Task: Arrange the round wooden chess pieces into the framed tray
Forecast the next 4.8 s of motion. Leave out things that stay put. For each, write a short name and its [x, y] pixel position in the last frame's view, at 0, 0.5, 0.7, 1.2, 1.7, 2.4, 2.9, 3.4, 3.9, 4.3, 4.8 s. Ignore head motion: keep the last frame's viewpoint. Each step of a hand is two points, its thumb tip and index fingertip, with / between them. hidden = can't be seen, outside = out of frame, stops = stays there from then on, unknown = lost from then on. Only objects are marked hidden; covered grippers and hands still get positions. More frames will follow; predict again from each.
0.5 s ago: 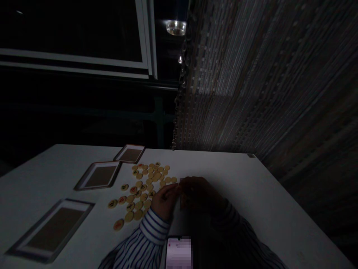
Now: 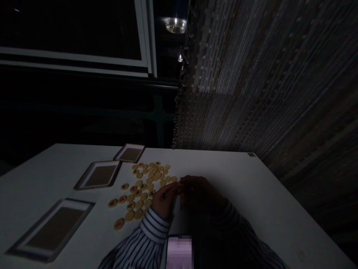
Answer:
round wooden chess piece with red character: [180, 189] [179, 188] [179, 188] [178, 189] [180, 187] [192, 180] [201, 175] [202, 179] hidden hidden hidden
left hand: [177, 187]/[178, 184] [179, 189]/[179, 185] [177, 187]/[178, 185] [176, 186]/[177, 184] [177, 187]/[178, 186] [178, 189]/[179, 187] [184, 200]/[186, 190] stops

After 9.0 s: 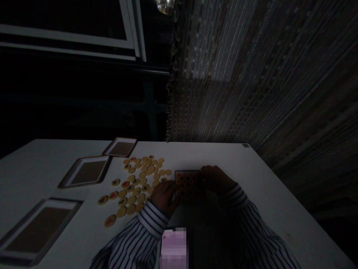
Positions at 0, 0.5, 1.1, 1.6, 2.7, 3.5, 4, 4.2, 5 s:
right hand: [202, 179]/[202, 178] [202, 179]/[202, 178] [201, 178]/[202, 179] [201, 178]/[202, 179] [199, 185]/[199, 184] [199, 185]/[197, 184] [202, 180]/[201, 176] [202, 176]/[202, 175] [199, 175]/[199, 175]

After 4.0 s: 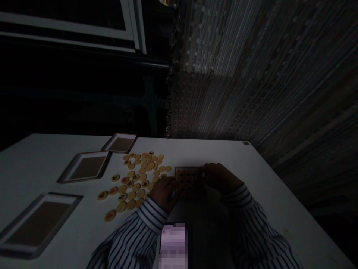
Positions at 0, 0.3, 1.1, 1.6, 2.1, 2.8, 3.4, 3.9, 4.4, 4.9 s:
right hand: [202, 176]/[201, 173] [202, 173]/[202, 172] [199, 171]/[199, 172] [200, 172]/[199, 172] [201, 172]/[200, 171] [200, 176]/[200, 176] [199, 177]/[200, 177] [200, 173]/[199, 171] [201, 173]/[201, 172] [204, 180]/[199, 166]

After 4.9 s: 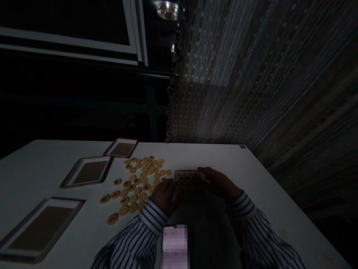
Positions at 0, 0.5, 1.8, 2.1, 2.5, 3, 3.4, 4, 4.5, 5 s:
round wooden chess piece with black character: hidden hidden [164, 202] [164, 202] [164, 202] [164, 202] [164, 202] [163, 200] [165, 192] [182, 177]
left hand: [178, 196]/[178, 181] [177, 198]/[179, 183] [141, 188]/[141, 183] [151, 193]/[152, 191] [163, 200]/[164, 191] [162, 206]/[163, 194] [163, 205]/[164, 196] [164, 202]/[166, 193] [166, 195]/[165, 187] [183, 183]/[183, 175]
right hand: [203, 182]/[198, 169] [202, 196]/[194, 182] [212, 186]/[208, 182] [208, 188]/[206, 188] [183, 193]/[180, 192] [181, 201]/[175, 195] [181, 201]/[176, 197] [180, 201]/[175, 197] [185, 195]/[181, 195] [199, 185]/[194, 185]

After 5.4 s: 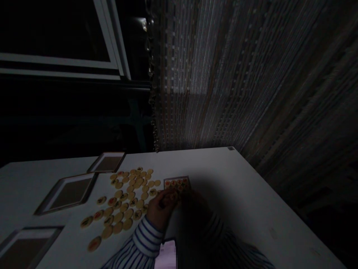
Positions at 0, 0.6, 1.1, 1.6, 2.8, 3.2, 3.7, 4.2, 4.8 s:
left hand: [176, 200]/[175, 192] [177, 199]/[175, 197] [174, 198]/[174, 199] [174, 199]/[175, 197] [167, 197]/[167, 193] [165, 200]/[166, 193] [164, 201]/[168, 196] stops
right hand: [182, 198]/[176, 196] [181, 202]/[178, 201] [179, 201]/[177, 200] [182, 200]/[178, 198] [186, 199]/[182, 197] [194, 198]/[190, 194] [191, 202]/[190, 195] stops

